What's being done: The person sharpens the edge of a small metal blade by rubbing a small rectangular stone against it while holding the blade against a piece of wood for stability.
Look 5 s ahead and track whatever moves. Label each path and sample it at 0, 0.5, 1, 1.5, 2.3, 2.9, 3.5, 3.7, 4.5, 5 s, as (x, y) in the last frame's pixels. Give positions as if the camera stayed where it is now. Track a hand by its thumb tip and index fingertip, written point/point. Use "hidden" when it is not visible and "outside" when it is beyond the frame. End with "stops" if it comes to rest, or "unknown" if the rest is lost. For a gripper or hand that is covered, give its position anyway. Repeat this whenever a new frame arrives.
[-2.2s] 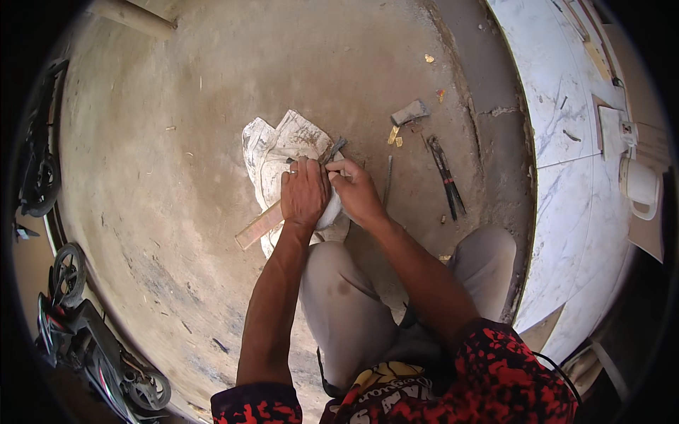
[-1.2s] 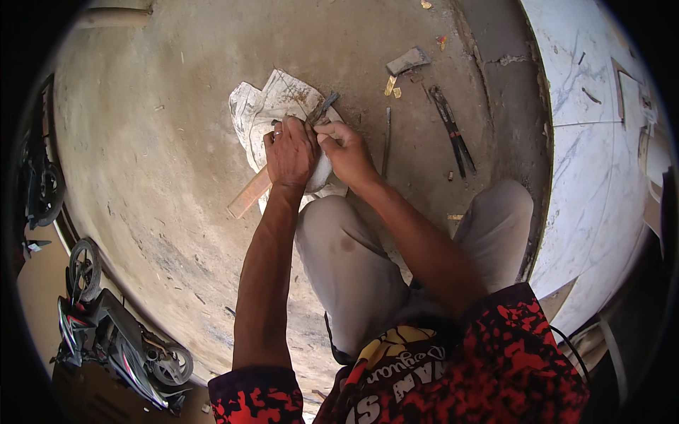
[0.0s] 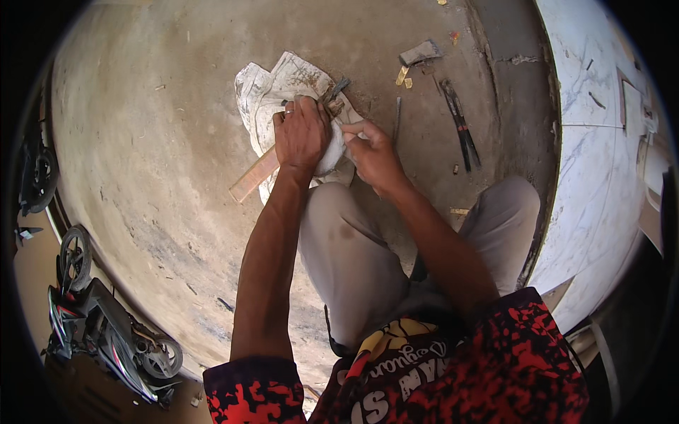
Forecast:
thin metal file: (335, 121) (327, 93) (327, 93) (339, 123) (341, 120) (333, 112) (334, 112) (323, 85) (340, 114) (339, 122)
right hand: (345, 132)/(340, 128) (339, 108)/(334, 106) (346, 123)/(339, 120) (345, 129)/(340, 125) (351, 132)/(344, 125) (347, 124)/(339, 112) (350, 129)/(340, 116) (347, 122)/(338, 109) (350, 131)/(341, 118) (350, 132)/(340, 118)

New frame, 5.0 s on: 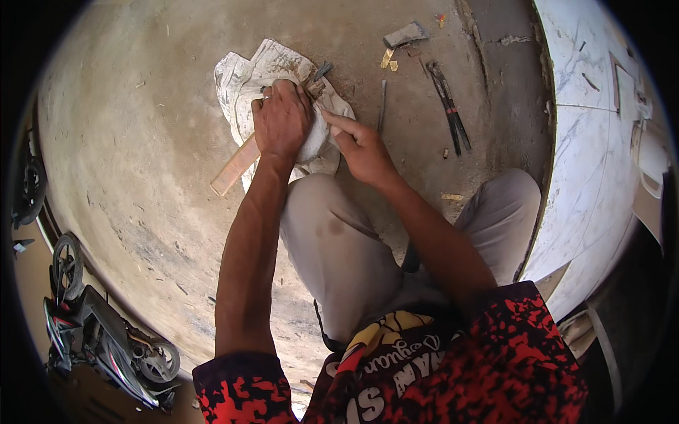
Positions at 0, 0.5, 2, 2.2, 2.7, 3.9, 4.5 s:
thin metal file: (318, 108) (299, 77) (318, 106) (312, 91) (322, 107) stops
right hand: (330, 118)/(320, 104) (326, 107)/(317, 95) (325, 110)/(330, 114) (322, 100)/(326, 104) (324, 105)/(331, 107) (325, 107)/(332, 115) (326, 111)/(333, 118)

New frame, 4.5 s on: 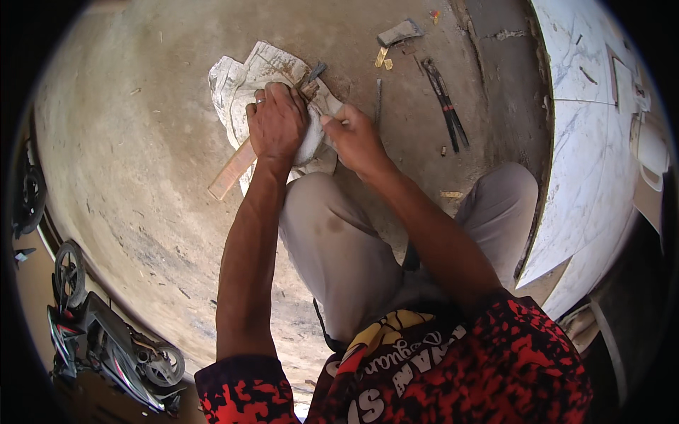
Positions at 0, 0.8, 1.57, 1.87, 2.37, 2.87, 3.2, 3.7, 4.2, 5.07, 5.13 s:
thin metal file: (315, 110) (316, 116) (310, 98) (312, 109) (318, 123) (312, 100) (305, 93) (312, 105) (317, 118) stops
right hand: (320, 112)/(327, 120) (324, 123)/(330, 130) (321, 110)/(329, 118) (325, 129)/(334, 134) (323, 125)/(333, 134) (319, 112)/(328, 121) (315, 103)/(326, 113) (316, 108)/(323, 119) (325, 122)/(332, 131) (317, 108)/(325, 118) (325, 124)/(331, 132)

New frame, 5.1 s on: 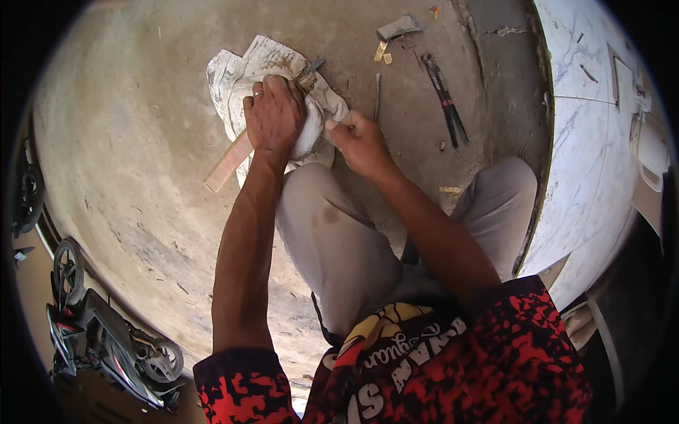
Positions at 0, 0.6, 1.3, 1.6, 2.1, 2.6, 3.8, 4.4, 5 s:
thin metal file: (319, 114) (318, 112) (322, 109) (324, 113) (309, 93) (313, 92) (319, 111) (327, 114) (320, 113)
left hand: (295, 84)/(282, 90) (294, 87)/(282, 93) (297, 79)/(284, 85) (288, 81)/(276, 88) (294, 77)/(282, 84) (294, 78)/(283, 85) (292, 79)/(281, 86) (282, 75)/(271, 84) (288, 76)/(277, 82)
right hand: (325, 119)/(331, 127) (324, 121)/(331, 130) (328, 118)/(336, 127) (325, 117)/(336, 126) (312, 97)/(321, 107) (316, 93)/(324, 102) (322, 117)/(331, 125) (345, 130)/(346, 118) (338, 136)/(334, 125)

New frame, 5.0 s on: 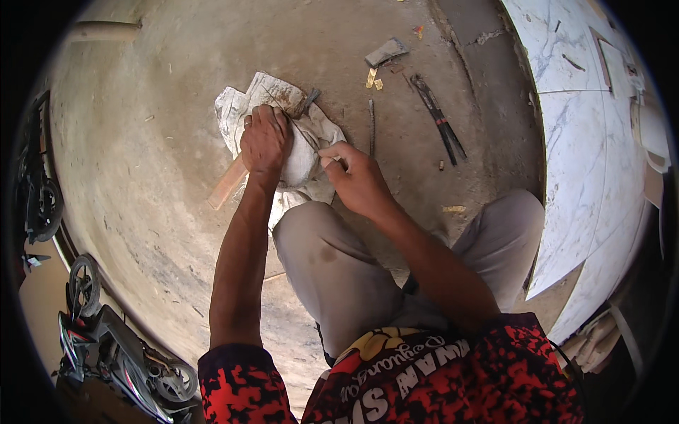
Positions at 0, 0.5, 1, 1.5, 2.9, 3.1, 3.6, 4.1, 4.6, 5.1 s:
thin metal file: (309, 142) (292, 124) (292, 116) (304, 135) (285, 111) (304, 130) (296, 123) (297, 117) (298, 129) (285, 115)
right hand: (327, 162)/(323, 153) (299, 129)/(303, 130) (298, 123)/(300, 126) (306, 140)/(309, 141) (293, 115)/(300, 117) (310, 137)/(315, 139) (298, 126)/(307, 131) (302, 122)/(310, 125) (302, 137)/(310, 140) (294, 121)/(302, 125)

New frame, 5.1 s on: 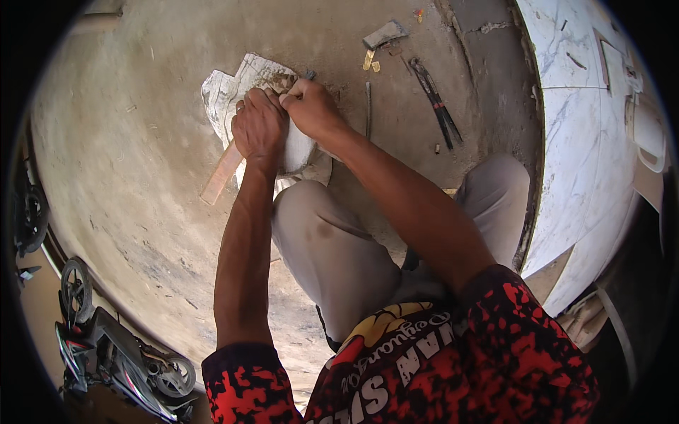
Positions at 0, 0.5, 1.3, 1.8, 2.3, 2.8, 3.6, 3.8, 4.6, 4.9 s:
thin metal file: (279, 98) (300, 117) (284, 106) (293, 108) (292, 114) (281, 94) (294, 109) (295, 117) (282, 98) (288, 103)
right hand: (288, 104)/(297, 109) (302, 119)/(309, 123) (290, 113)/(298, 116) (294, 110)/(302, 114) (299, 116)/(306, 118) (288, 100)/(296, 106) (297, 112)/(305, 114) (298, 117)/(304, 119) (291, 107)/(296, 111) (294, 109)/(300, 115)

